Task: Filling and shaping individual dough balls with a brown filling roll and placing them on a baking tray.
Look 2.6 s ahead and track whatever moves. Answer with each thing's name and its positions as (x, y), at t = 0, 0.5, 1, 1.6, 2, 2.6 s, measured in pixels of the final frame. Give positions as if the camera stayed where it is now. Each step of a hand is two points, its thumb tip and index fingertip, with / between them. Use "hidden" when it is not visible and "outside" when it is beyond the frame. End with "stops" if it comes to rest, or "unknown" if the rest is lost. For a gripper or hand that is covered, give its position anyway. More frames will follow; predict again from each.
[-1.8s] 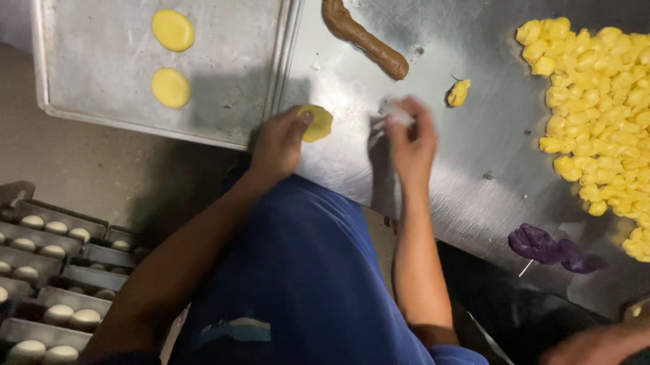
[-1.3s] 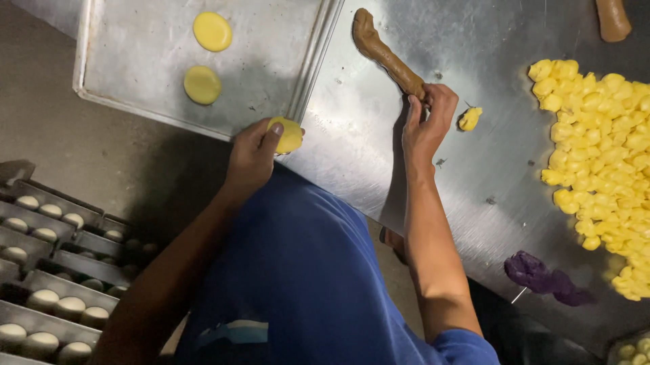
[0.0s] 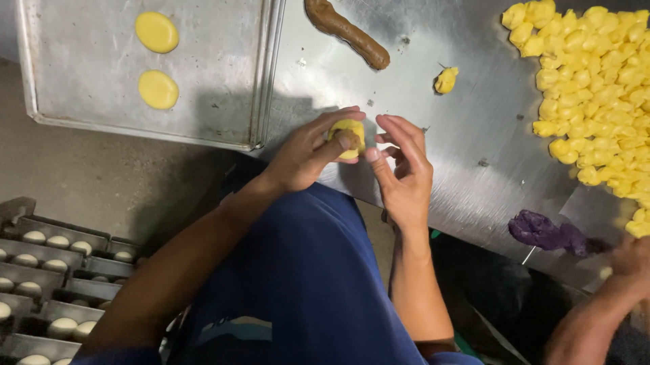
yellow dough piece: (347, 138) (345, 146) (347, 148) (343, 135) (335, 131) (326, 126)
left hand: (348, 141)/(361, 115) (344, 142)/(360, 118) (335, 166)/(345, 129) (329, 128)/(333, 126) (331, 125)/(331, 114) (326, 116)/(323, 116)
right hand: (361, 151)/(374, 121) (339, 164)/(361, 124) (362, 142)/(368, 136) (339, 133)/(340, 125) (334, 128)/(336, 120) (327, 125)/(334, 122)

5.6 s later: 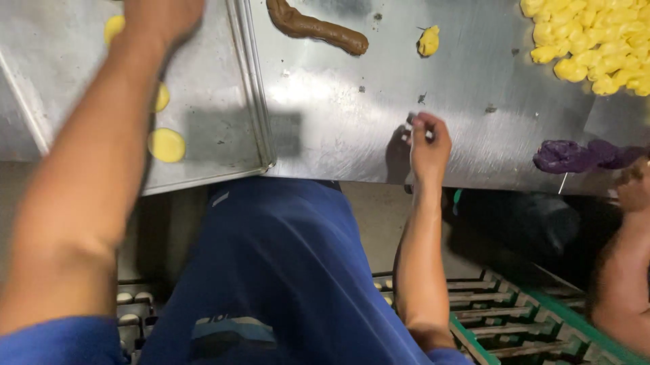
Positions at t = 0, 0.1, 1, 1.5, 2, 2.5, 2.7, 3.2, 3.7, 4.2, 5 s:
yellow dough piece: (429, 41) (429, 41) (356, 151) (353, 158) (293, 156) (274, 159) (279, 153) (337, 125) (347, 149) (351, 160) (362, 154)
small brown filling piece: hidden hidden hidden hidden hidden hidden (387, 46) (350, 142) (347, 144) hidden hidden
right hand: (414, 120)/(418, 115) (424, 91)/(429, 85) (357, 160)/(355, 131) (364, 150)/(353, 142) (386, 70)/(406, 43) (380, 43)/(386, 33) (386, 46)/(390, 43) (360, 151)/(369, 124) (364, 156)/(374, 126) (354, 168)/(360, 139) (364, 149)/(366, 142)

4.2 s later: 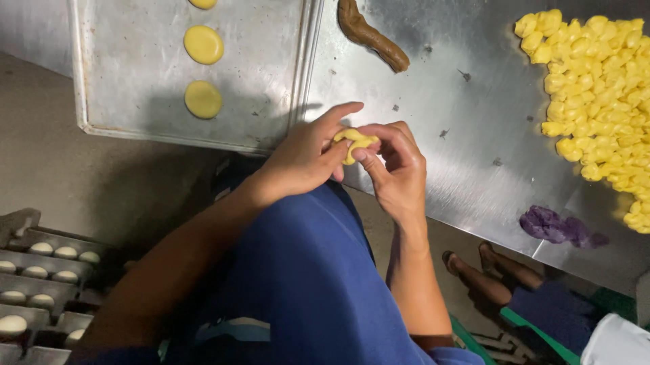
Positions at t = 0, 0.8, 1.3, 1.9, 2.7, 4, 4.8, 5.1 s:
yellow dough piece: (353, 143) (365, 141) (354, 133) (344, 126) hidden hidden hidden hidden
left hand: (347, 145)/(359, 115) (358, 142)/(362, 134) (340, 125)/(348, 114) (338, 123)/(347, 117) (327, 125)/(328, 113) unknown
right hand: (354, 153)/(367, 126) (367, 140)/(371, 134) (351, 122)/(353, 123) (354, 129)/(351, 122) (352, 74)/(366, 51) (275, 118)/(282, 97) (313, 145)/(311, 138) (382, 147)/(380, 139)

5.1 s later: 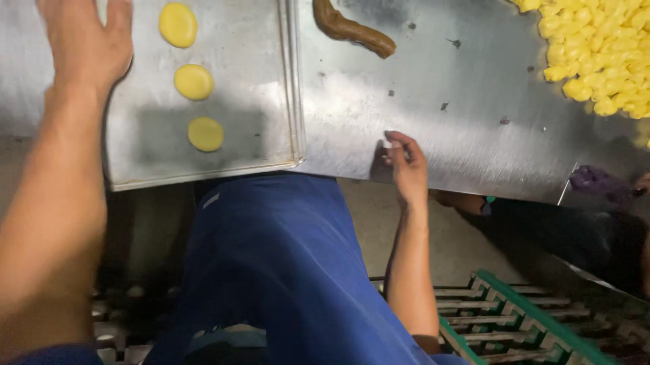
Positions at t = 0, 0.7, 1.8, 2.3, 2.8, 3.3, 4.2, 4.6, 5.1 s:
yellow dough piece: hidden outside (400, 146) (382, 153) (380, 159) (374, 162) (305, 166) (309, 153) (341, 158)
small brown filling piece: hidden hidden hidden hidden hidden hidden hidden (436, 67) (442, 82)
right hand: (393, 144)/(388, 136) (545, 2)/outside (406, 153)/(401, 133) (389, 161)/(382, 142) (387, 157)/(377, 146) (378, 169)/(371, 150) (411, 53)/(419, 41) (438, 67)/(444, 63) (440, 82)/(447, 75)

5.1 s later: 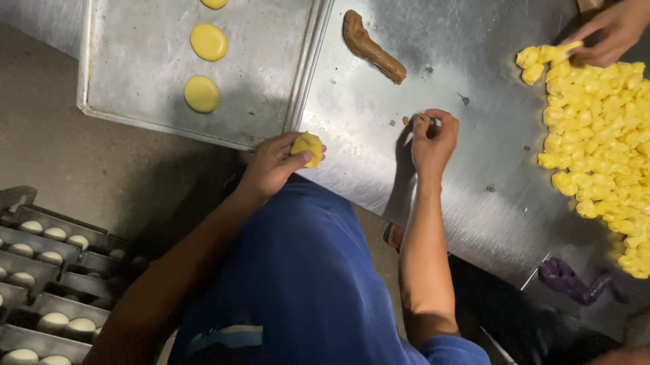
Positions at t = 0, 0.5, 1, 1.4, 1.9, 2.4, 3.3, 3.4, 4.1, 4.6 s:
yellow dough piece: (308, 149) (298, 149) (304, 145) (316, 146) (332, 158) (334, 161) (360, 167) (357, 156) (342, 145) (336, 147)
small brown filling piece: (422, 120) (387, 130) (341, 143) (321, 156) (326, 159) hidden hidden hidden hidden hidden
left hand: (310, 155)/(319, 147) (301, 154)/(311, 146) (306, 142)/(311, 138) (309, 150)/(322, 143) (325, 166)/(338, 141) (332, 162)/(338, 137) (345, 166)/(348, 159) (343, 154)/(343, 154) (336, 136)/(334, 139) (328, 142)/(328, 139)
right hand: (421, 119)/(428, 114) (404, 125)/(404, 118) (336, 154)/(342, 128) (319, 164)/(327, 146) (335, 165)/(341, 145) (331, 175)/(345, 144) (353, 164)/(358, 157) (352, 155)/(355, 149) (344, 148)/(349, 143) (354, 150)/(349, 130)

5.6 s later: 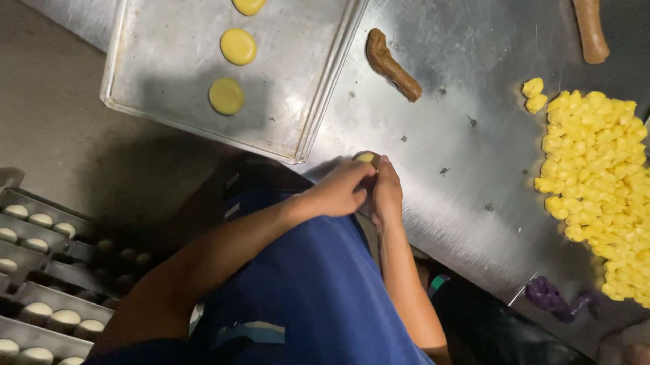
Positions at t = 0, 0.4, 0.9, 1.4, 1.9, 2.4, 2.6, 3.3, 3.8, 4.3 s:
yellow dough piece: (366, 158) (358, 84) outside outside outside outside outside hidden hidden hidden
yellow dough piece: (536, 103) (536, 103) (536, 103) (536, 103) (536, 103) (536, 103) (536, 103) (459, 154) (382, 176) (339, 141)
left hand: (364, 188)/(371, 173) (256, 136)/(263, 132) (121, 254)/(126, 257) (134, 238)/(136, 223) (125, 204)/(133, 193) (157, 204)/(163, 198) (176, 215)/(182, 207) (202, 180)/(200, 171) (389, 178)/(390, 164) (338, 147)/(349, 136)
right hand: (385, 157)/(368, 156) (364, 80)/(372, 72) outside outside (301, 3)/outside (489, 115)/(508, 97) (540, 141)/(565, 127) (469, 160)/(469, 149) (379, 181)/(387, 168) (380, 161)/(388, 139)

